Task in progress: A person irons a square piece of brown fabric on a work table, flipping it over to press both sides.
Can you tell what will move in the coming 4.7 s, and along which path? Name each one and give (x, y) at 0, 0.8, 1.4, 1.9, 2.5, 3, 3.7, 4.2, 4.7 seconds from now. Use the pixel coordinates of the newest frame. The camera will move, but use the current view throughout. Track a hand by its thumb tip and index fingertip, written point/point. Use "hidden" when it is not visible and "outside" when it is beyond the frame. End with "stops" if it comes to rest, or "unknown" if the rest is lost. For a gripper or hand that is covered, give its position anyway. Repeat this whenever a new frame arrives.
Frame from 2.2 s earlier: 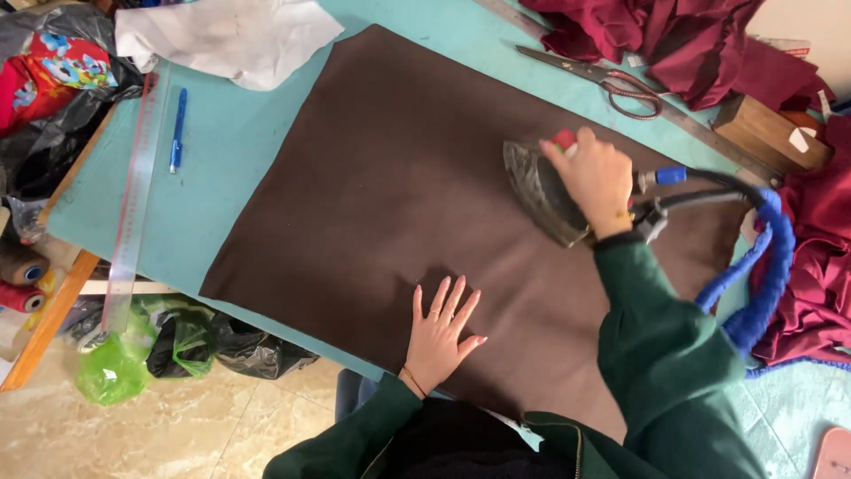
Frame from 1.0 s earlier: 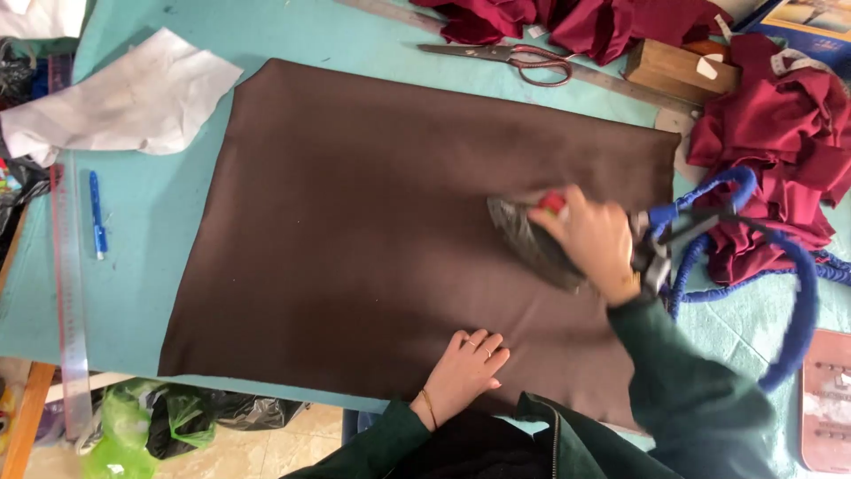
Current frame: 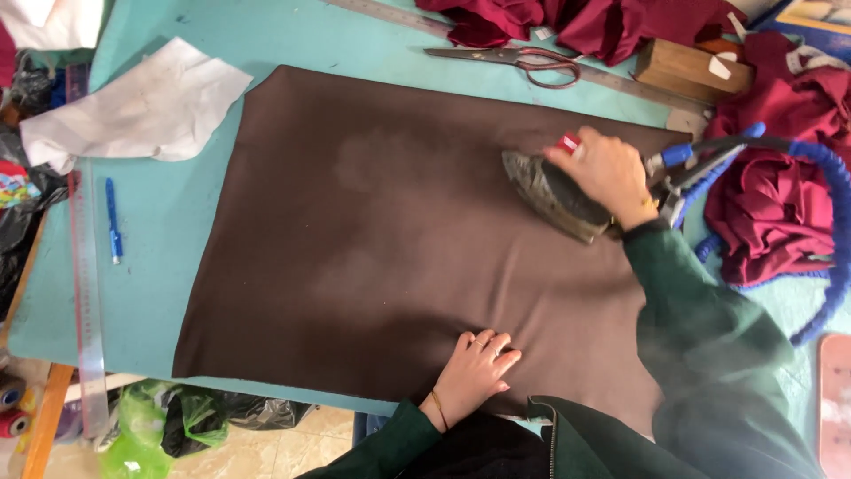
steam iron with blue hose: (569, 190) (631, 233) (623, 194) (593, 312) (528, 167) (515, 243) (402, 319) (324, 228) (308, 326)
left hand: (503, 385)/(513, 354) (507, 390)/(520, 348) (508, 392)/(516, 360) (518, 413)/(517, 404) (526, 419)/(530, 412) (521, 405)/(521, 397) (379, 402)/(357, 380) (369, 425)/(353, 393) (362, 423)/(350, 399)
right hand: (547, 154)/(584, 157) (609, 206)/(655, 203) (605, 162)/(639, 158) (571, 299)/(612, 294) (500, 126)/(539, 127) (490, 226)/(526, 206) (377, 311)/(403, 287) (278, 206)/(317, 188) (271, 321)/(302, 292)

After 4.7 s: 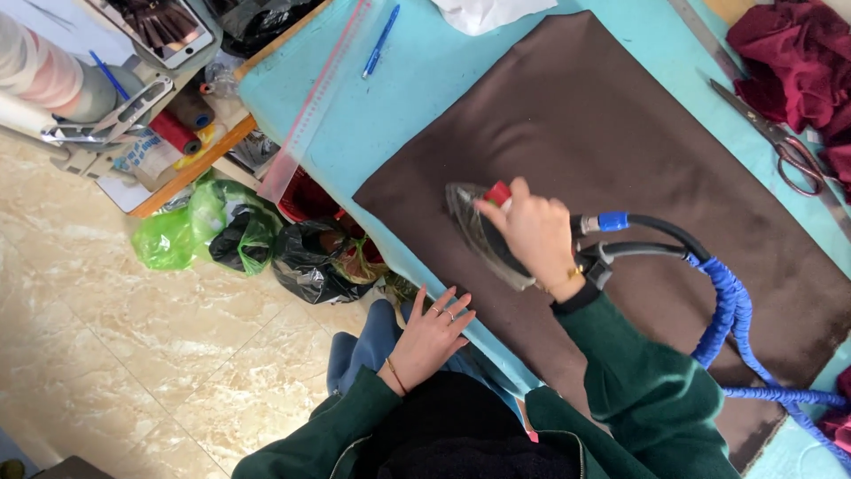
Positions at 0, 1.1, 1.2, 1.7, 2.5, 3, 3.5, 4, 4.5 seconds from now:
steam iron with blue hose: (503, 234) (548, 135) (556, 132) (488, 229) (428, 229) (423, 234) (457, 190) (444, 212) (469, 172)
left hand: (466, 339)/(472, 314) (462, 337)/(473, 311) (461, 342)/(473, 313) (452, 320)/(459, 307) (376, 268)/(388, 263) (366, 264)/(375, 258) (406, 259)/(399, 230) (401, 240)/(390, 212) (402, 238)/(387, 215)
right hand: (478, 209)/(516, 204) (538, 79)/(579, 93) (547, 76)/(585, 92) (467, 202)/(501, 195) (398, 212)/(426, 197) (398, 221)/(427, 206) (435, 166)/(471, 161) (422, 189)/(460, 187) (456, 136)/(491, 146)

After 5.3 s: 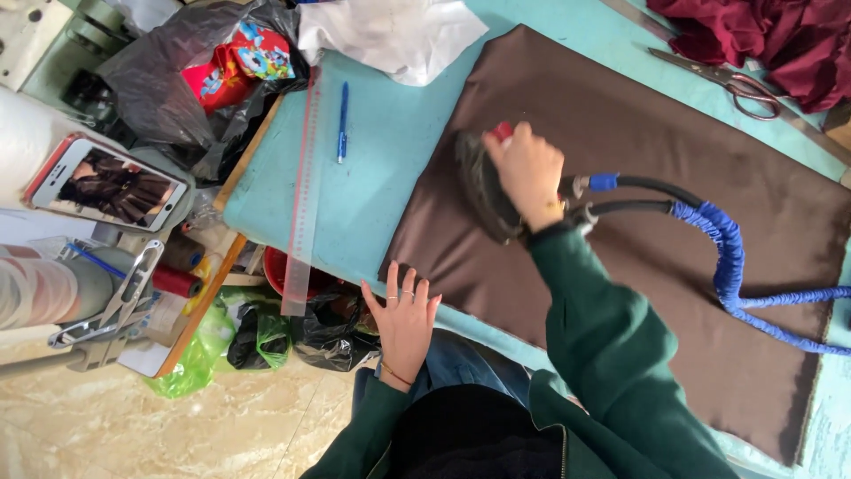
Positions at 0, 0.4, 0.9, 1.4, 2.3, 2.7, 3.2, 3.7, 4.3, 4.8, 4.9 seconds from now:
steam iron with blue hose: (499, 184) (507, 146) (488, 264) (486, 315) (489, 302) (562, 326) (596, 306) (567, 190) (509, 202) (515, 135) (516, 133)
left hand: (443, 293)/(424, 283) (438, 300)/(426, 289) (411, 289)/(389, 276) (384, 277)/(374, 279) (373, 278)/(370, 281) (370, 274)/(368, 273) (508, 312)/(496, 303) (508, 325)/(505, 311) (481, 301)/(465, 279) stops
right hand: (483, 142)/(516, 146) (493, 95)/(527, 105) (464, 244)/(500, 233) (457, 316)/(488, 291) (454, 301)/(484, 279) (533, 322)/(563, 299) (570, 308)/(602, 292) (540, 166)/(577, 157) (478, 187)/(513, 171) (490, 96)/(524, 96) (490, 96)/(524, 94)

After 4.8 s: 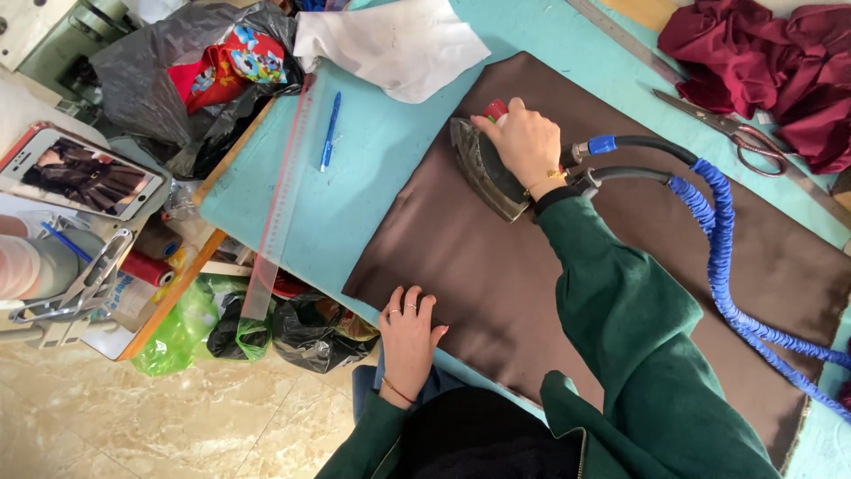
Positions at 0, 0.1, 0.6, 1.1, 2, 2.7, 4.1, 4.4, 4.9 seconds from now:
steam iron with blue hose: (497, 165) (497, 163) (513, 235) (554, 137) (540, 227) (541, 221) (525, 139) (525, 125) (532, 89)
brown fabric piece: (585, 266) (585, 266) (585, 266) (596, 289) (606, 269) (595, 252) stops
left hand: (444, 329)/(431, 303) (445, 327)/(431, 302) (443, 143)/(432, 136) (501, 63)/(479, 85) (518, 32)/(487, 47) (497, 15)/(493, 8) (453, 217)/(440, 172) (452, 218)/(440, 173) (449, 224)/(439, 172)
right hand: (475, 124)/(510, 127) (474, 124)/(510, 126) (485, 224)/(519, 215) (528, 110)/(568, 106) (497, 232)/(537, 231) (498, 217)/(539, 214) (501, 111)/(537, 111) (508, 90)/(540, 95) (526, 36)/(556, 56)

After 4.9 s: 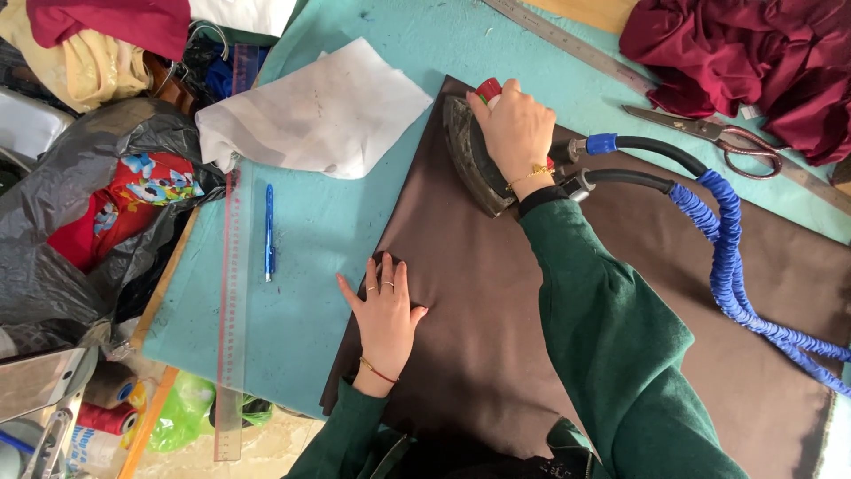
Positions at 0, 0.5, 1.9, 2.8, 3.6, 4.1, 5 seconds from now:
steam iron with blue hose: (487, 149) (487, 142) (491, 184) (554, 236) (569, 374) (573, 270) (554, 432)
left hand: (423, 312)/(400, 265) (423, 311)/(400, 265) (476, 373)/(469, 348) (491, 386)/(475, 333) (482, 428)/(457, 378) (476, 465)/(463, 429) outside/(513, 472)
right hand: (469, 94)/(507, 109) (467, 90)/(505, 104) (459, 144)/(502, 140) (527, 207)/(564, 199) (538, 367)/(578, 360) (551, 236)/(591, 232) (520, 420)/(561, 407)

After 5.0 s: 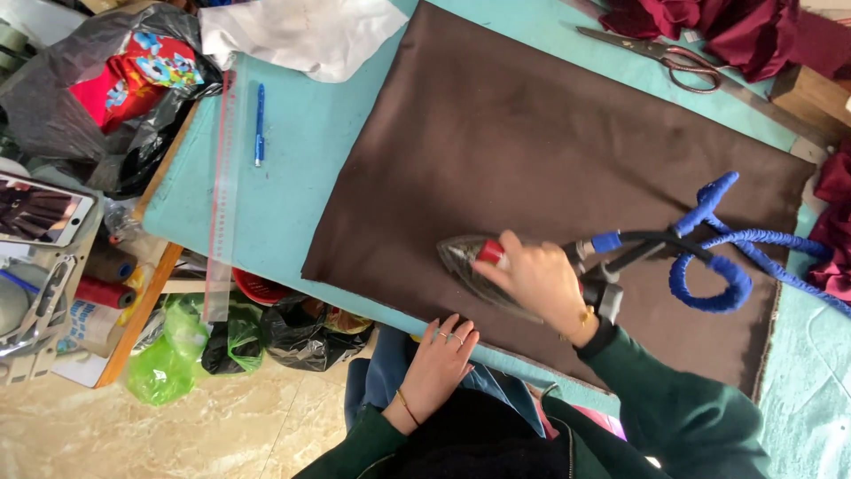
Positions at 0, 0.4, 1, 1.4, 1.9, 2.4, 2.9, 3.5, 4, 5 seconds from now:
steam iron with blue hose: (505, 274) (492, 214) (565, 309) (603, 200) (603, 114) (604, 110) (606, 107) (607, 133) (601, 191) (565, 121)
left hand: (472, 365)/(475, 336) (467, 371)/(470, 335) (487, 367)/(498, 334) (538, 338)/(537, 315) (583, 342)/(598, 295) (585, 341)/(597, 295) (583, 342)/(598, 296) (570, 348)/(578, 315) (558, 350)/(565, 316) (483, 294)/(466, 256)
right hand: (476, 266)/(512, 252) (465, 197)/(503, 190) (536, 298)/(576, 286) (576, 172)/(622, 163) (587, 67)/(621, 77) (587, 65)/(624, 75) (586, 64)/(625, 71) (585, 102)/(627, 98) (572, 171)/(615, 167) (541, 83)/(576, 85)

